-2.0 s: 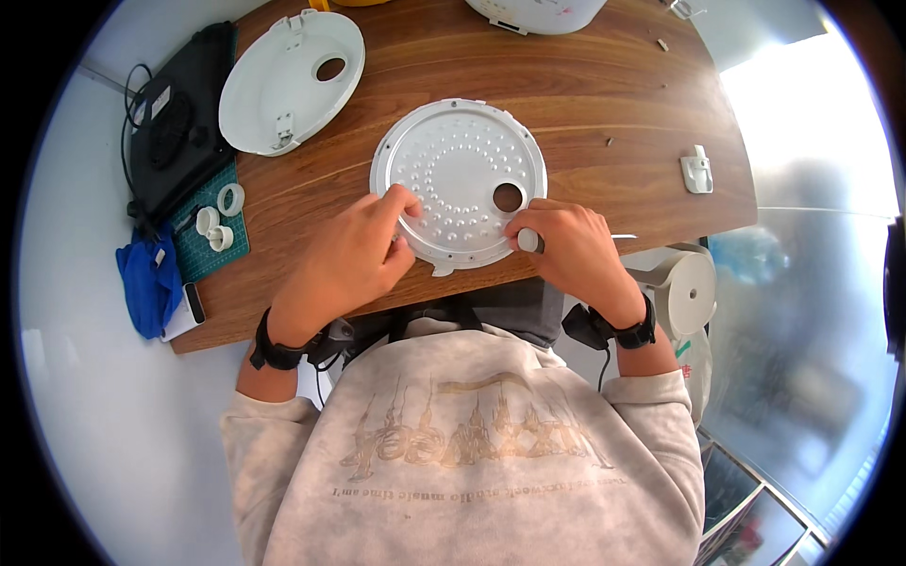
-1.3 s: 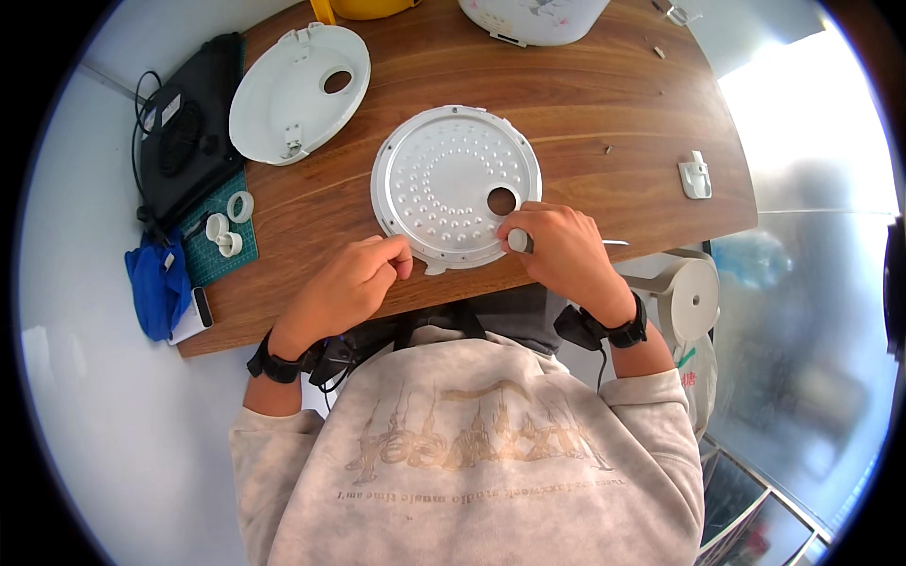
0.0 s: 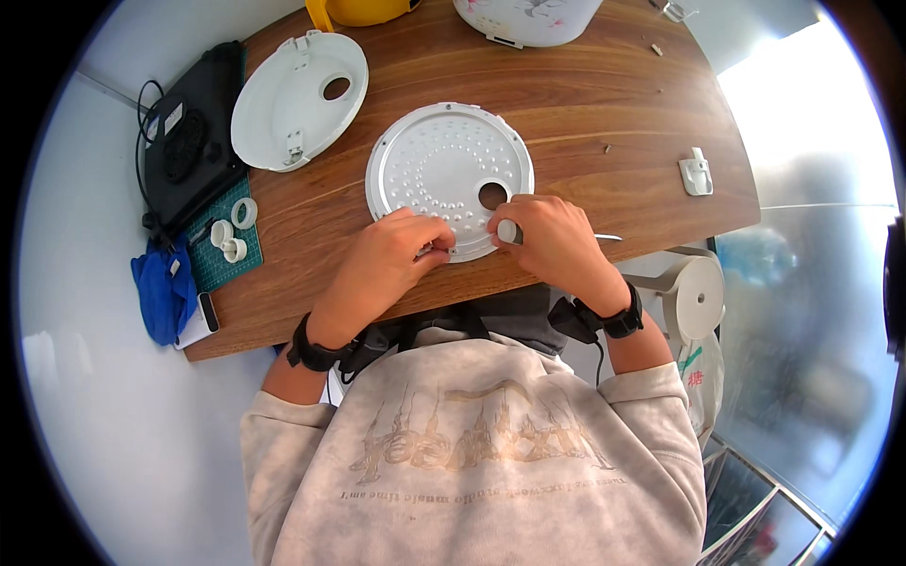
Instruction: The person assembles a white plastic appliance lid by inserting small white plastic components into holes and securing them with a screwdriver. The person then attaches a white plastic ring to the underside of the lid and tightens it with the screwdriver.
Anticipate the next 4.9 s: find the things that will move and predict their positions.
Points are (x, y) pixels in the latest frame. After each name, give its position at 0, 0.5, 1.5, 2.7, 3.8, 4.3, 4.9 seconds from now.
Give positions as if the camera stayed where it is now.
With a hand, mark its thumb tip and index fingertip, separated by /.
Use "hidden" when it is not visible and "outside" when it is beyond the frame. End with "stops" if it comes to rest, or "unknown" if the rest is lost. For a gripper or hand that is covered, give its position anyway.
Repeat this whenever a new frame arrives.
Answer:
screwdriver with grey and white handle: (535, 232) (536, 233) (536, 250) (516, 262) (507, 261) stops
left hand: (443, 260)/(445, 245) (448, 259)/(448, 251) (363, 177)/(366, 168) (361, 197)/(369, 194) (364, 203)/(370, 206) (397, 242)/(396, 235) (445, 261)/(451, 241)
right hand: (503, 239)/(498, 232) (502, 242)/(499, 233) (521, 253)/(497, 235) (491, 264)/(490, 257) (485, 270)/(481, 262) (483, 272)/(473, 261) (477, 276)/(477, 260)

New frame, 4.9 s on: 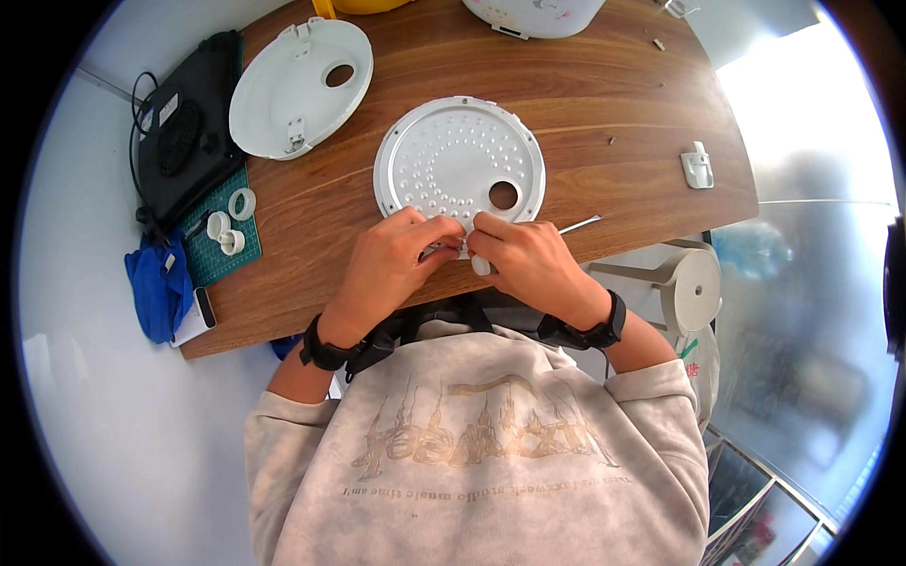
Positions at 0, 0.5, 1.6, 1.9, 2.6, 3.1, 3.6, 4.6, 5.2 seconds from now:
round dimpled metal inner lid with white rim: (459, 177) (459, 176) (458, 176) (458, 176) (456, 169) (448, 125) (446, 116) stops
screwdriver with grey and white handle: (515, 250) (515, 249) (515, 249) (516, 248) (517, 239) (516, 184) (518, 169) (515, 171) (541, 152)
left hand: (453, 252)/(460, 232) (457, 252)/(464, 232) (451, 254)/(451, 244) (449, 252)/(454, 239) (451, 244)/(453, 230) (451, 191)/(452, 182) (453, 180)/(454, 166) stops
right hand: (485, 267)/(485, 251) (483, 270)/(480, 248) (482, 262)/(479, 248) (480, 268)/(482, 248) (484, 256)/(485, 238) (483, 198)/(476, 179) (482, 178)/(477, 166) (479, 178)/(475, 169) (510, 153)/(502, 124)

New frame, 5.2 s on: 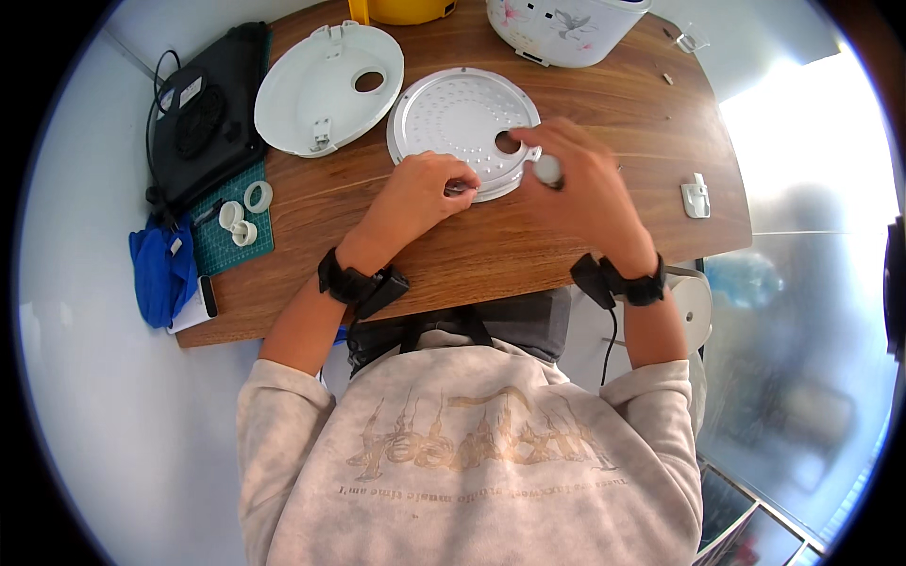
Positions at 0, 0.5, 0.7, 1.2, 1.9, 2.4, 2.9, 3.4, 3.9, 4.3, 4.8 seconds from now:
screwdriver with grey and white handle: (555, 171) (582, 172) (562, 164) (545, 160) (547, 163) (540, 162) (505, 150) (499, 150) (480, 154) (483, 154) (508, 152)
right hand: (526, 170)/(521, 142) (577, 148)/(583, 153) (554, 139)/(563, 147) (533, 142)/(543, 147) (543, 145)/(553, 148) (500, 156)/(532, 124) (512, 162)/(502, 133) (516, 155)/(500, 133) (491, 158)/(464, 136) (494, 158)/(467, 138) (525, 152)/(507, 133)

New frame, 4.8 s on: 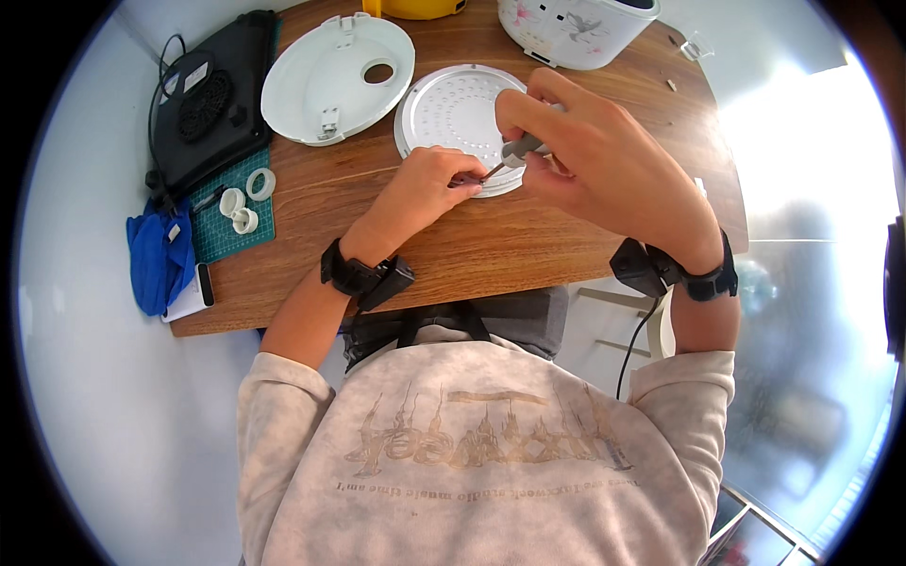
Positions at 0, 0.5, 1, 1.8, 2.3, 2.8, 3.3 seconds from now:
screwdriver with grey and white handle: (521, 150) (498, 146) (484, 138) (499, 113) (496, 118) (494, 109) (516, 110)
right hand: (537, 151)/(522, 132) (514, 155)/(496, 130) (485, 154)/(481, 127) (504, 114)/(492, 85) (512, 122)/(481, 94) (479, 121)/(487, 82) (485, 91)/(529, 86)

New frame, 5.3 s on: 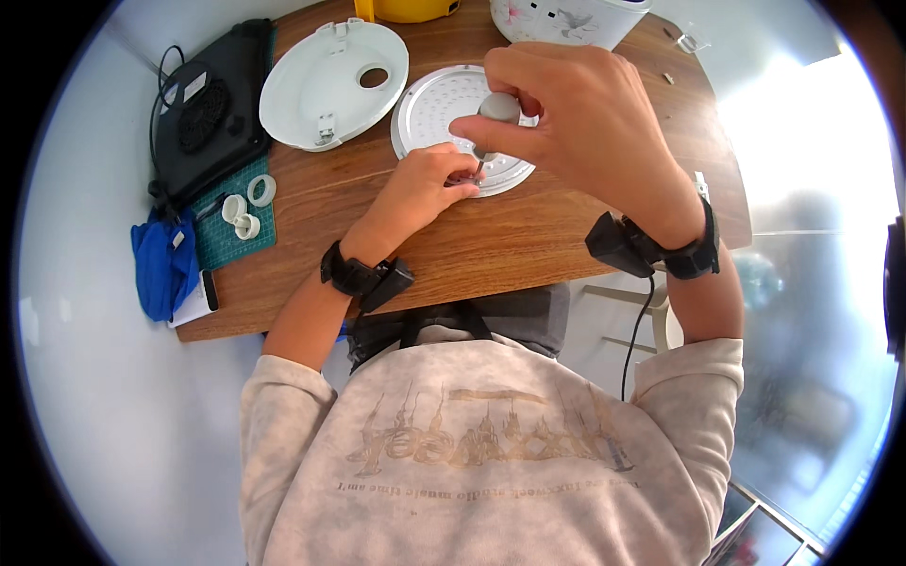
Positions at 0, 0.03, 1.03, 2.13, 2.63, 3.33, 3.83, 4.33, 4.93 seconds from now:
screwdriver with grey and white handle: (494, 126) (494, 124) (510, 135) (511, 149) (479, 165) (571, 150) (568, 150) (552, 147) (559, 163)
right hand: (470, 124)/(512, 94) (467, 123)/(512, 95) (503, 151)/(505, 110) (517, 163)/(509, 132) (474, 179)/(486, 146) (566, 163)/(560, 137) (560, 160)/(557, 142) (551, 150)/(546, 140) (559, 161)/(578, 158)

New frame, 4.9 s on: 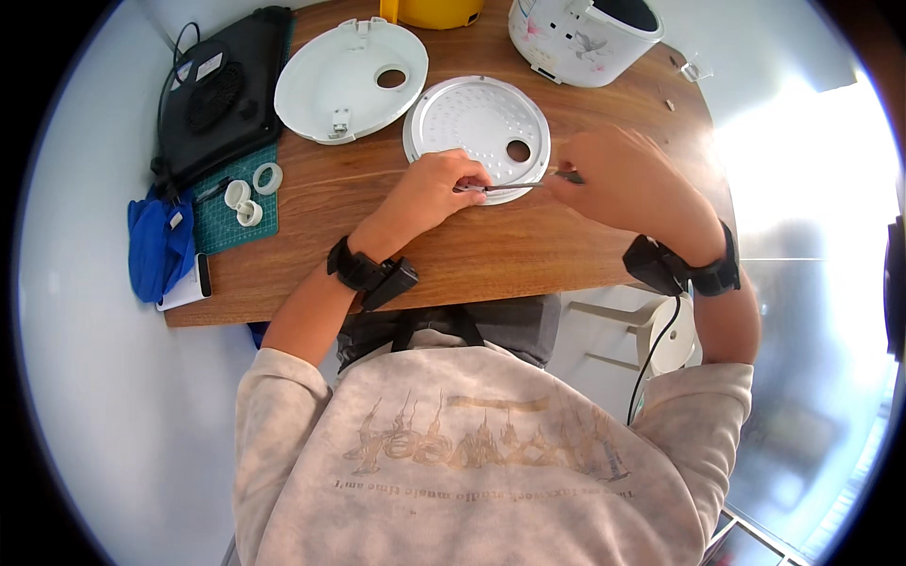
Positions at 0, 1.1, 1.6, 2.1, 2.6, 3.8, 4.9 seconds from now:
screwdriver with grey and white handle: (566, 178) (580, 173) (566, 177) (562, 189) (539, 171) (544, 143) (517, 134)
right hand: (567, 176)/(584, 174) (584, 186)/(568, 164) (571, 189)/(552, 167) (576, 198)/(539, 177) (543, 169)/(524, 149) (535, 151)/(557, 119) (524, 136)/(528, 107)

